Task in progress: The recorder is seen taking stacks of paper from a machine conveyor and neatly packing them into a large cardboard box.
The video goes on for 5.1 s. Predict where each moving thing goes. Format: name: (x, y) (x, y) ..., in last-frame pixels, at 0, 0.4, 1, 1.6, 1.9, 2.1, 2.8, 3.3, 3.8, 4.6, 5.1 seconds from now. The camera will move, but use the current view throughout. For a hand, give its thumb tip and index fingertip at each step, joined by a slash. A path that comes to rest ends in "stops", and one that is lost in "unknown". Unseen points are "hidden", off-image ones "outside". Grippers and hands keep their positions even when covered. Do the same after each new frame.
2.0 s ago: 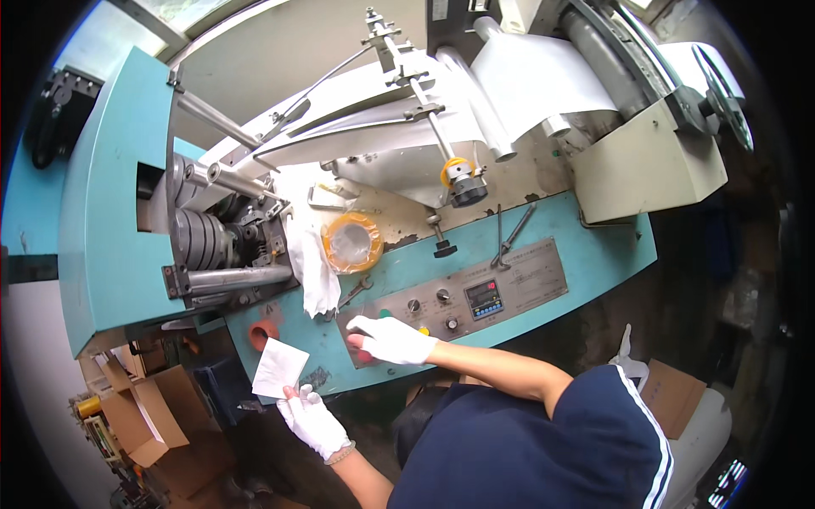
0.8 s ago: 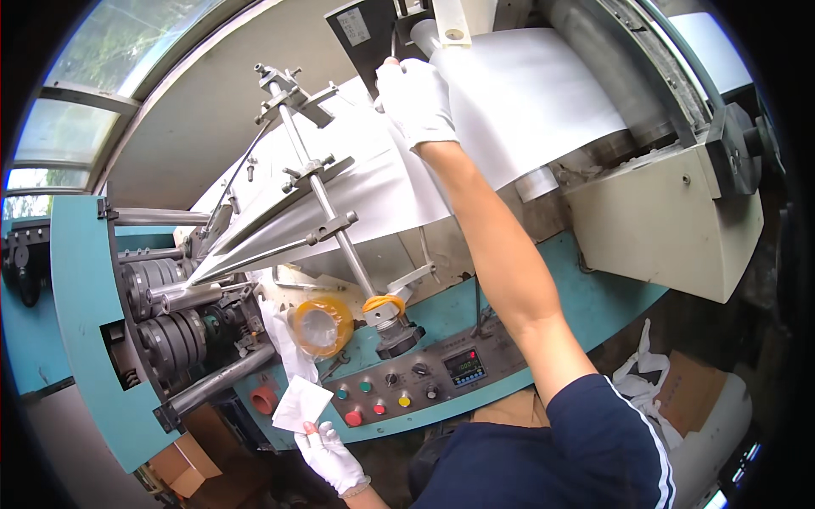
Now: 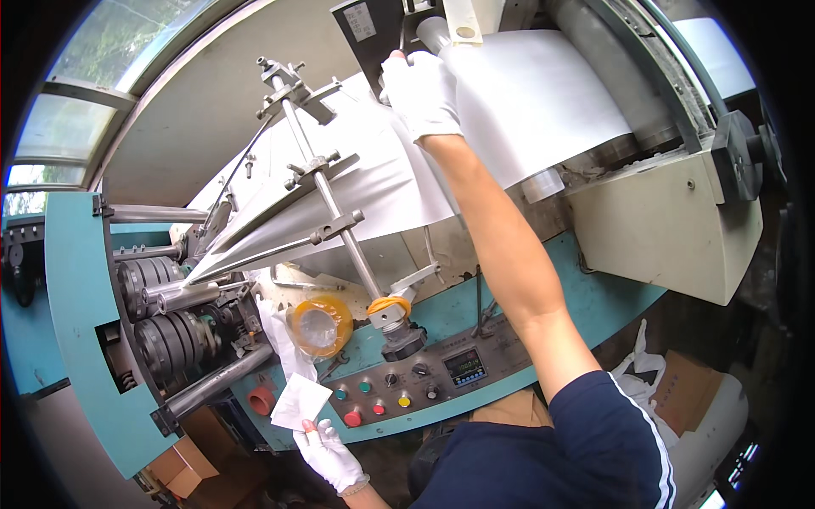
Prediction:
small bunch of folded white napkins: (301, 402) (301, 400) (300, 401) (301, 400) (301, 399) (300, 398) (301, 399) (301, 399) (303, 395) (320, 434) outside
screwdriver: (401, 42) (398, 42) (395, 42) (392, 46) (394, 43) (395, 43) (393, 45) (397, 44) (395, 43) (429, 368) (366, 470)
left hand: (303, 423)/(298, 413) (303, 421)/(299, 411) (302, 421)/(298, 411) (303, 420)/(298, 409) (302, 419)/(298, 410) (302, 419)/(297, 409) (302, 419)/(298, 409) (303, 419)/(299, 409) (304, 417)/(300, 407) (323, 453)/(322, 445) outside
right hand: (390, 56)/(393, 80) (390, 54)/(392, 78) (384, 57)/(387, 75) (382, 60)/(385, 83) (383, 57)/(386, 79) (385, 56)/(387, 80) (382, 57)/(386, 80) (384, 55)/(388, 75) (386, 57)/(389, 83) (448, 371)/(456, 357) outside

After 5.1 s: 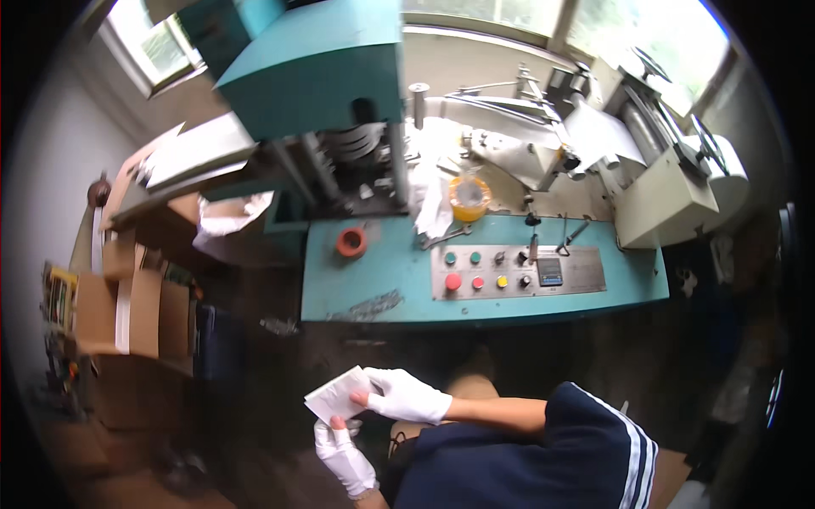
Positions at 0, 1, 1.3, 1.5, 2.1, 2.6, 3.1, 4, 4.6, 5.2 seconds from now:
small bunch of folded white napkins: (339, 396) (173, 337) (170, 258) (148, 256) (128, 214) (138, 194) (155, 176) (156, 179) hidden hidden
tape-wrapped cylindrical weight: hidden (150, 171) (150, 171) (150, 171) (150, 171) (153, 171) (130, 180) stops
left hand: (333, 413)/(337, 407) (165, 338)/(170, 339) (155, 276)/(157, 275) (173, 281)/(171, 285) (152, 180)/(142, 163) (155, 185)/(157, 165) (141, 193)/(136, 186) (155, 191)/(157, 174) (158, 177)/(164, 176) (154, 176)/(165, 171)
right hand: (353, 393)/(357, 384) (178, 325)/(183, 320) (179, 252)/(180, 253) (158, 240)/(156, 241) (138, 206)/(136, 203) (145, 190)/(145, 187) (155, 178)/(158, 182) (159, 164)/(167, 167) (162, 159)/(163, 159) (164, 156)/(166, 156)

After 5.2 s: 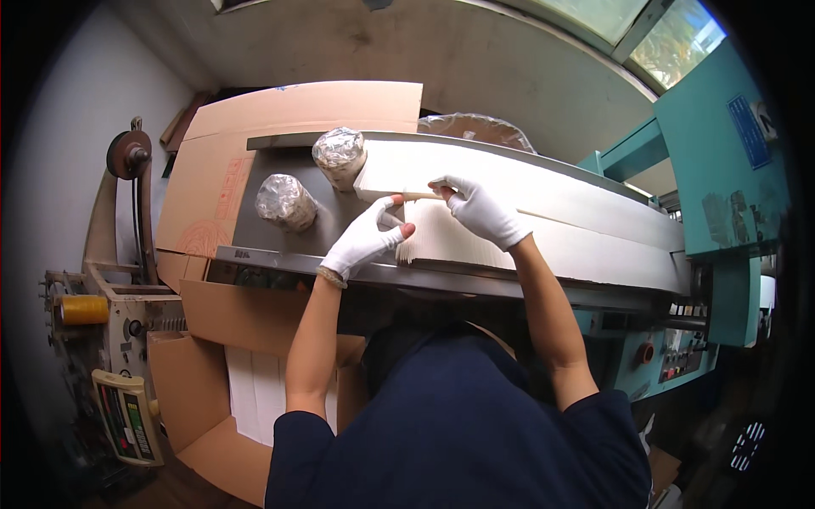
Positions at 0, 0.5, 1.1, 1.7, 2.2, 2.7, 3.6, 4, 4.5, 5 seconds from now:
tape-wrapped cylindrical weight: (340, 155) (340, 155) (340, 155) (332, 160) (307, 221) stops
tape-wrapped cylindrical weight: (285, 202) (285, 202) (310, 208) (380, 221) (380, 221) (380, 221) (373, 216) (368, 233) stops
long stack of white napkins: hidden hidden hidden hidden (426, 168) (454, 174) (427, 170) stops
left hand: (416, 232)/(401, 204) (413, 259)/(402, 214) (330, 216)/(291, 195) (353, 146)/(318, 132) (338, 171)/(324, 178) (358, 160)/(354, 161) (348, 162)/(339, 148) (343, 194)/(344, 156) (350, 179)/(347, 158) (350, 177)/(345, 160)
right hand: (442, 192)/(434, 187) (450, 192)/(446, 185) (407, 243)/(409, 223) (389, 180)/(394, 144) (356, 173)/(364, 142) (532, 206)/(564, 200) (368, 251)/(381, 177) (361, 265)/(363, 205) (505, 199)/(543, 191) (504, 200)/(537, 192)

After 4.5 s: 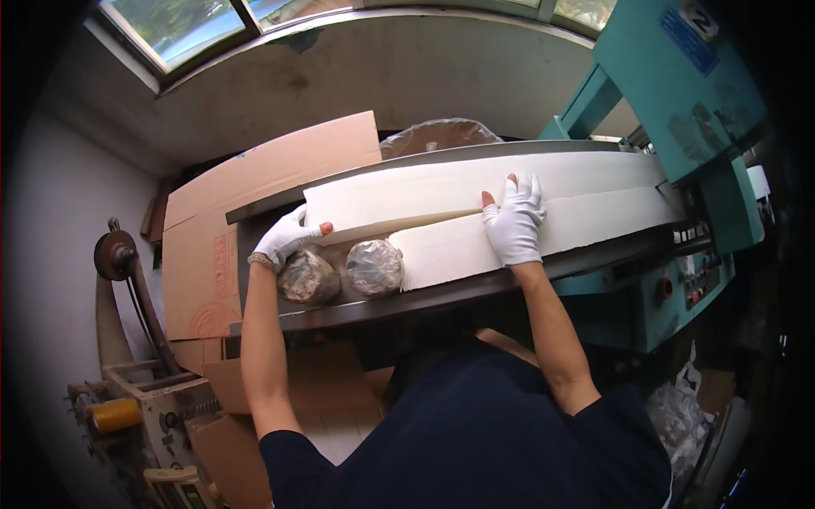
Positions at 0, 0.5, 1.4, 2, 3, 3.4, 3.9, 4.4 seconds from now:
long stack of white napkins: (407, 195) (405, 195) (345, 207) (319, 164) (379, 446) (383, 447) (369, 444) (369, 444)
left hand: (335, 225)/(325, 205) (335, 223)/(324, 207) (271, 211)/(264, 215) (286, 209)/(214, 226) (376, 471)/(381, 483) (371, 468)/(386, 480) (398, 462)/(398, 487) (329, 282)/(274, 278)
right hand: (485, 195)/(518, 176) (484, 197)/(512, 178) (406, 187)/(415, 183) (402, 156)/(430, 101) (378, 424)/(348, 391) (385, 422)/(345, 394) (409, 422)/(381, 413) (434, 283)/(439, 272)

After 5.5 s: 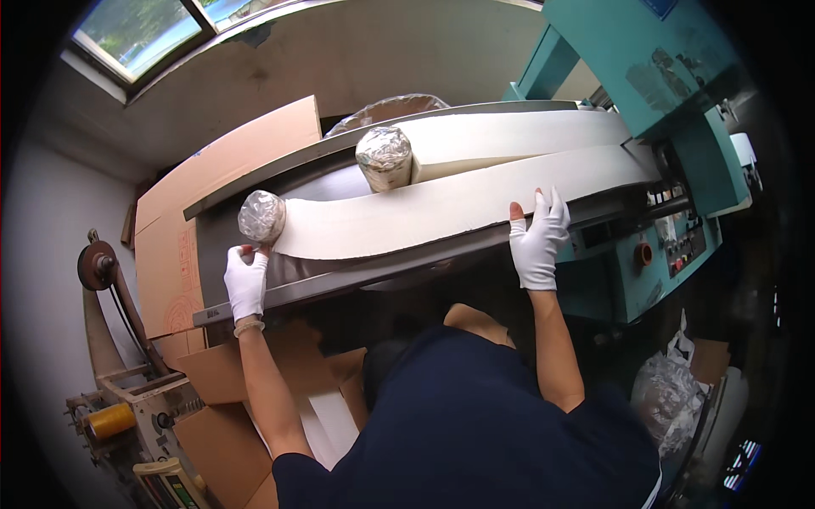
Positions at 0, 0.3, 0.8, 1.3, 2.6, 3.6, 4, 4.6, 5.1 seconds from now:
tape-wrapped cylindrical weight: (262, 218) (264, 201) (264, 201) (264, 201) (264, 201) (264, 201) (264, 201) (264, 201) (255, 204)
long stack of white napkins: (401, 219) (406, 217) (390, 221) (389, 221) (304, 454) (305, 437) stops
left hand: (268, 249)/(244, 240) (306, 244)/(294, 239) (301, 234)/(292, 224) (305, 239)/(298, 225) (320, 475)/(329, 480) (338, 378)/(320, 382) (465, 219)/(454, 208) (467, 197)/(456, 199) (266, 201)/(212, 198)
right hand: (514, 205)/(542, 190) (504, 210)/(526, 197) (492, 212)/(520, 196) (492, 207)/(512, 190) (303, 442)/(254, 410) (373, 397)/(361, 391) (465, 280)/(460, 277) (470, 232)/(464, 227) (450, 242)/(450, 213)

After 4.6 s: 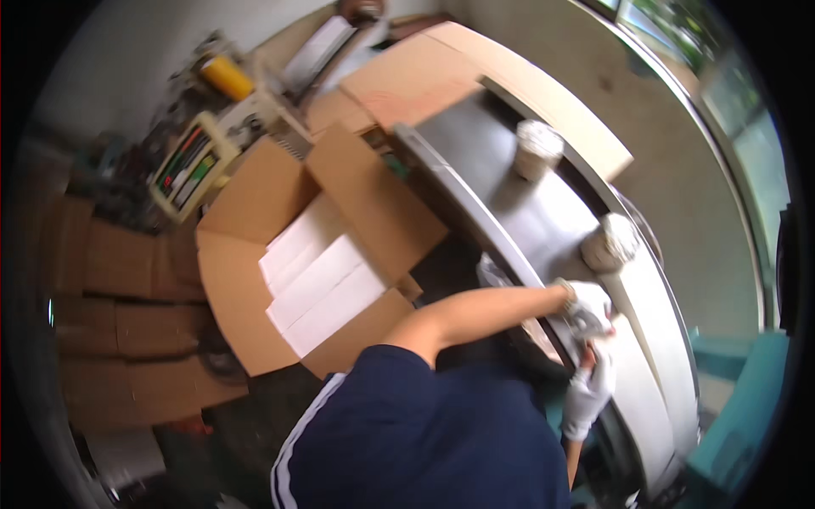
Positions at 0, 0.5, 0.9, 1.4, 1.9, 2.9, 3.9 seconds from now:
long stack of white napkins: (639, 388) (630, 383) (624, 376) (615, 364) (601, 327) (279, 258) (289, 266)
left hand: (606, 329)/(597, 320) (530, 152)/(507, 99) (569, 244)/(558, 244) (599, 325)/(597, 296) (584, 275)/(564, 247) (265, 277)/(255, 292) (431, 285)/(416, 270)
right hand: (588, 348)/(588, 340) (569, 334)/(592, 322) (570, 327)/(598, 320) (645, 424)/(653, 439) (637, 393)/(640, 402) (306, 250)/(325, 206) (468, 303)/(468, 292)

